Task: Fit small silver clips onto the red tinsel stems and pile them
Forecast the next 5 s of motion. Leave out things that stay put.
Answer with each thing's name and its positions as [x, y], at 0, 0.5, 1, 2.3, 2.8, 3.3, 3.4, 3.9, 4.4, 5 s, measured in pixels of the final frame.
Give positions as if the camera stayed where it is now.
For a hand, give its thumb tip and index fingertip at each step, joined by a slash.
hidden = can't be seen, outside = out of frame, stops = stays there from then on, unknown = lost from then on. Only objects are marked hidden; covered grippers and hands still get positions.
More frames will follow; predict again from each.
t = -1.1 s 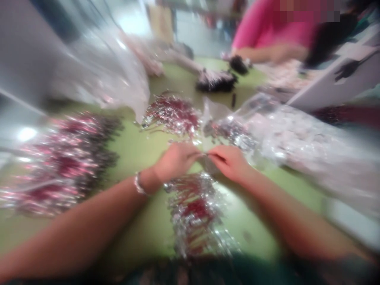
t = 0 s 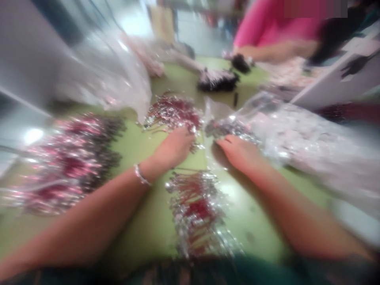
red tinsel stem: hidden [185, 135] [183, 128] [198, 158] hidden hidden hidden hidden hidden hidden
small silver clip: hidden hidden [229, 138] [211, 158] hidden hidden hidden hidden hidden hidden
red tinsel stem: hidden hidden hidden hidden hidden hidden [188, 135] [192, 140] [200, 147] [198, 156]
small silver clip: hidden hidden hidden hidden hidden hidden hidden [221, 142] [214, 145] [209, 156]
left hand: [188, 142]/[195, 142] [185, 135]/[187, 141] [184, 131]/[186, 133] [206, 157]/[204, 163] [189, 124]/[191, 128] unknown
right hand: [223, 148]/[217, 145] [225, 145]/[217, 142] [231, 138]/[226, 139] [211, 157]/[211, 161] [225, 144]/[223, 149] [217, 149]/[215, 149] [218, 148]/[216, 149] [221, 147]/[218, 146] [218, 148]/[213, 148] [213, 157]/[212, 162]

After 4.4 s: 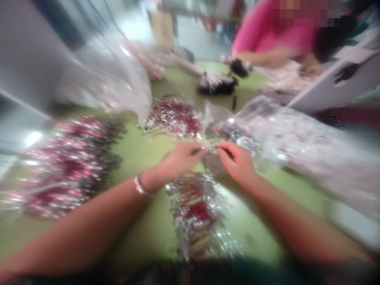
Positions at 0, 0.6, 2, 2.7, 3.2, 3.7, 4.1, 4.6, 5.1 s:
red tinsel stem: [200, 150] [199, 159] hidden hidden hidden hidden hidden hidden hidden
small silver clip: [214, 147] [209, 159] hidden hidden hidden hidden hidden hidden hidden
red tinsel stem: hidden hidden [183, 139] [193, 145] [198, 154] [198, 154] [198, 167] hidden hidden
small silver clip: hidden hidden hidden [215, 146] [209, 154] [209, 155] [209, 168] hidden hidden
left hand: [206, 150]/[206, 157] [200, 159]/[203, 159] [185, 145]/[181, 149] [200, 146]/[196, 154] [205, 156]/[203, 161] [202, 155]/[202, 159] [199, 169]/[200, 170] [193, 163]/[186, 169] [192, 151]/[190, 155]
right hand: [218, 151]/[213, 150] [213, 159]/[212, 165] [214, 168]/[213, 172] [218, 149]/[213, 150] [213, 155]/[206, 155] [213, 156]/[207, 158] [210, 168]/[213, 177] [217, 148]/[211, 146] [221, 145]/[218, 147]

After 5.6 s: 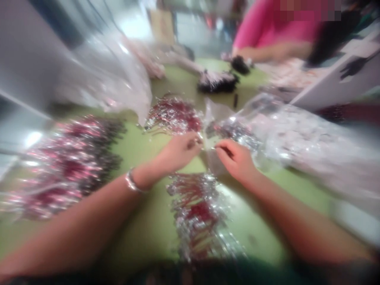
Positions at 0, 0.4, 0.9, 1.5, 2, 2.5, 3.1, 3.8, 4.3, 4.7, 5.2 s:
red tinsel stem: [196, 141] [202, 154] [200, 162] hidden hidden hidden hidden hidden hidden hidden hidden
small silver clip: [215, 148] [213, 152] [211, 163] hidden hidden hidden hidden hidden hidden hidden hidden
red tinsel stem: hidden hidden hidden [193, 142] [200, 151] [201, 159] hidden hidden hidden hidden hidden
small silver clip: hidden hidden hidden [228, 146] [218, 149] [212, 159] hidden hidden hidden hidden hidden
red tinsel stem: hidden hidden hidden hidden hidden hidden hidden [196, 144] [194, 140] [195, 136] [202, 151]
left hand: [199, 145]/[199, 148] [208, 155]/[206, 162] [199, 168]/[196, 171] [193, 138]/[190, 148] [205, 151]/[203, 156] [205, 158]/[205, 164] [198, 149]/[196, 152] [200, 146]/[196, 150] [199, 140]/[194, 146] [196, 140]/[195, 144] [207, 153]/[205, 160]
right hand: [219, 149]/[215, 152] [217, 152]/[212, 153] [213, 163]/[215, 170] [229, 149]/[227, 151] [220, 151]/[219, 153] [214, 159]/[216, 165] [219, 155]/[224, 166] [220, 149]/[219, 151] [221, 149]/[218, 150] [221, 150]/[218, 152] [218, 153]/[214, 155]

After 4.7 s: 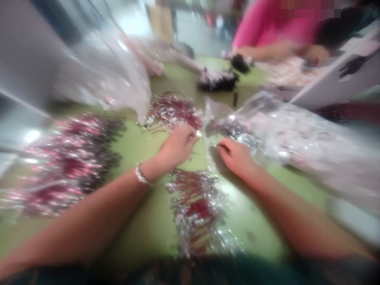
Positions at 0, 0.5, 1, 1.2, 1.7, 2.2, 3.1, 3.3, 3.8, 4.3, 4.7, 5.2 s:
red tinsel stem: [194, 135] [201, 149] [200, 157] [197, 159] hidden hidden hidden hidden hidden hidden hidden hidden
small silver clip: [217, 146] [213, 149] [211, 158] [209, 157] hidden hidden hidden hidden hidden hidden hidden hidden
red tinsel stem: hidden hidden hidden hidden hidden [198, 142] [200, 149] [200, 149] [201, 149] [201, 152] [201, 159] hidden
small silver clip: hidden hidden hidden hidden hidden [217, 141] [211, 149] [211, 150] [211, 150] [211, 152] [212, 159] hidden
left hand: [196, 138]/[194, 142] [206, 151]/[205, 158] [203, 157]/[206, 160] [202, 152]/[200, 155] [196, 150]/[193, 155] [203, 147]/[201, 152] [206, 150]/[200, 160] [204, 151]/[202, 157] [207, 150]/[202, 159] [206, 152]/[205, 157] [207, 160]/[205, 163] [195, 135]/[195, 145]
right hand: [220, 148]/[217, 150] [217, 151]/[213, 153] [214, 157]/[216, 165] [210, 160]/[213, 168] [225, 140]/[220, 139] [220, 146]/[215, 147] [216, 152]/[211, 154] [215, 154]/[212, 157] [215, 153]/[215, 156] [216, 155]/[213, 159] [212, 159]/[213, 164] [230, 145]/[229, 152]

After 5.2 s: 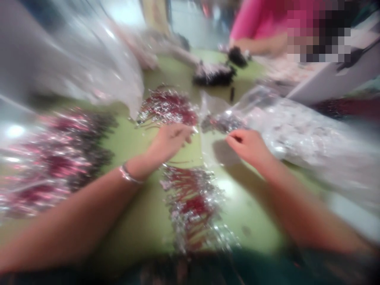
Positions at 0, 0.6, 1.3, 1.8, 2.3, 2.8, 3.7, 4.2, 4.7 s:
red tinsel stem: [189, 131] [196, 145] [195, 155] hidden hidden hidden hidden hidden hidden
small silver clip: [227, 136] [214, 143] [206, 154] hidden hidden hidden hidden hidden hidden
red tinsel stem: hidden hidden hidden hidden hidden [191, 131] [196, 143] [196, 145] [195, 156]
small silver clip: hidden hidden hidden hidden hidden [222, 138] [209, 143] [207, 144] [206, 157]
left hand: [190, 131]/[190, 141] [202, 147]/[196, 157] [202, 152]/[201, 155] [188, 136]/[180, 144] [184, 130]/[183, 132] [195, 138]/[195, 138] [201, 145]/[203, 148] [201, 145]/[202, 150] [201, 157]/[202, 157]
right hand: [226, 141]/[225, 148] [216, 144]/[217, 151] [208, 154]/[211, 163] [219, 141]/[226, 152] [223, 137]/[223, 140] [221, 140]/[218, 140] [212, 144]/[208, 147] [210, 145]/[208, 151] [208, 155]/[210, 163]

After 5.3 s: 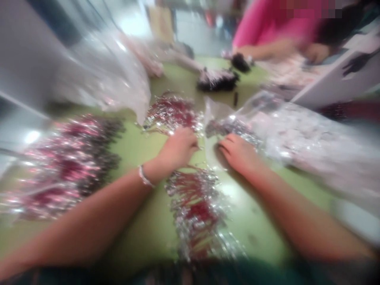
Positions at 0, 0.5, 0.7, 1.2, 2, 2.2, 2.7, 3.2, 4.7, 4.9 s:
clear plastic bag of silver clips: [238, 127] [238, 127] [238, 127] [238, 127] [243, 132] [245, 129] [242, 120] [245, 127] [239, 124] [239, 124]
red tinsel stem: [194, 142] [199, 144] [201, 149] [200, 161] hidden hidden hidden hidden hidden hidden
small silver clip: hidden [216, 145] [213, 148] [212, 162] hidden hidden hidden hidden hidden hidden
left hand: [198, 146]/[195, 149] [202, 145]/[204, 149] [206, 149]/[203, 159] [206, 165]/[202, 166] [196, 146]/[194, 149] [195, 145]/[194, 149] [196, 146]/[194, 149] [196, 147]/[196, 150] [202, 146]/[201, 152] [203, 146]/[201, 155]
right hand: [221, 147]/[221, 150] [220, 147]/[216, 149] [218, 149]/[213, 151] [214, 163]/[214, 169] [266, 121]/[274, 110] [269, 119]/[270, 118] [272, 106]/[271, 108] [275, 114]/[269, 108] [213, 147]/[210, 150] [215, 147]/[212, 149]

